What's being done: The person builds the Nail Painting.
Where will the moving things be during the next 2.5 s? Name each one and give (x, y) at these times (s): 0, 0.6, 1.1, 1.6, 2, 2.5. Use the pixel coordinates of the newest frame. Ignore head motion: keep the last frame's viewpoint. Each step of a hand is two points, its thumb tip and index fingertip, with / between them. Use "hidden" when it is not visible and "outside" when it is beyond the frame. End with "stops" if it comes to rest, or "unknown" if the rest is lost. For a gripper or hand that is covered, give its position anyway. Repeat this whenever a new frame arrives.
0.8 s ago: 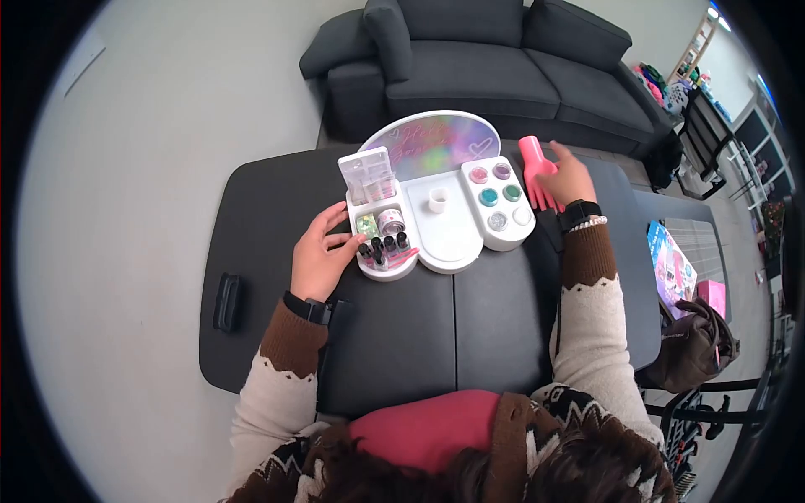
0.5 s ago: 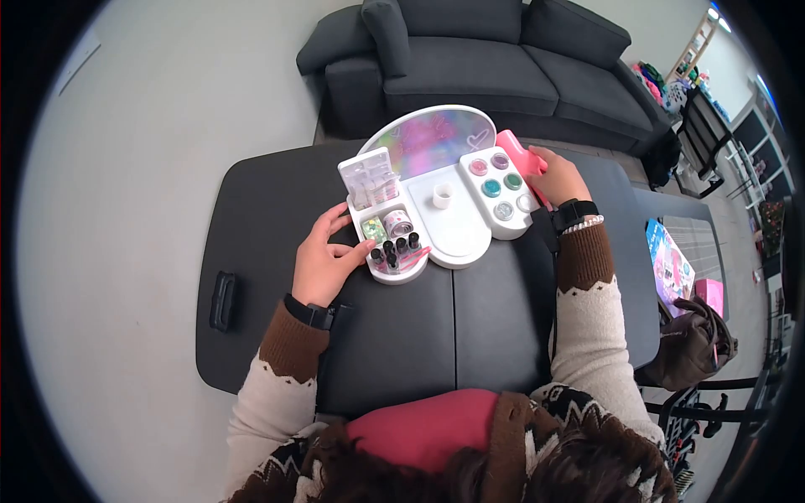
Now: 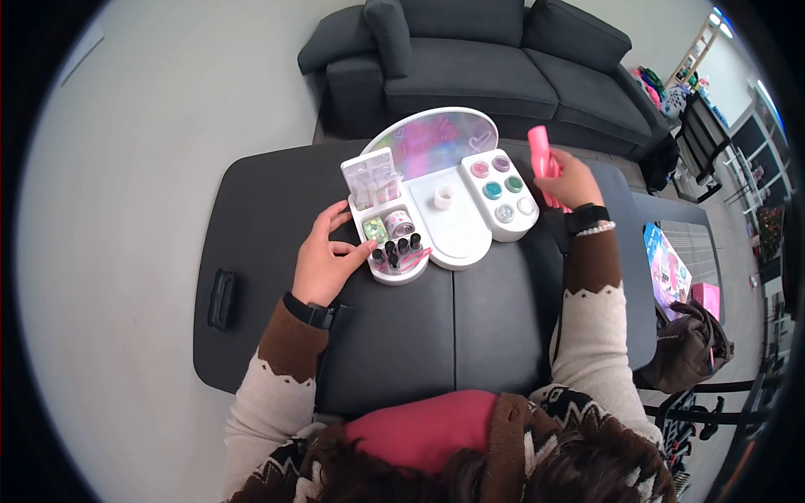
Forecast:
pink plastic practice hand: (545, 165) (453, 182) (442, 189) (452, 204) stops
left hand: (373, 241)/(344, 202) (376, 247)/(344, 196) (374, 247)/(344, 198) (361, 239)/(357, 209) (359, 223)/(367, 205) (316, 205)/(338, 206)
right hand: (534, 178)/(546, 152) (443, 202)/(462, 160) (433, 219)/(451, 171) (489, 197)/(516, 161) (557, 216)/(535, 205) (586, 208)/(562, 201)

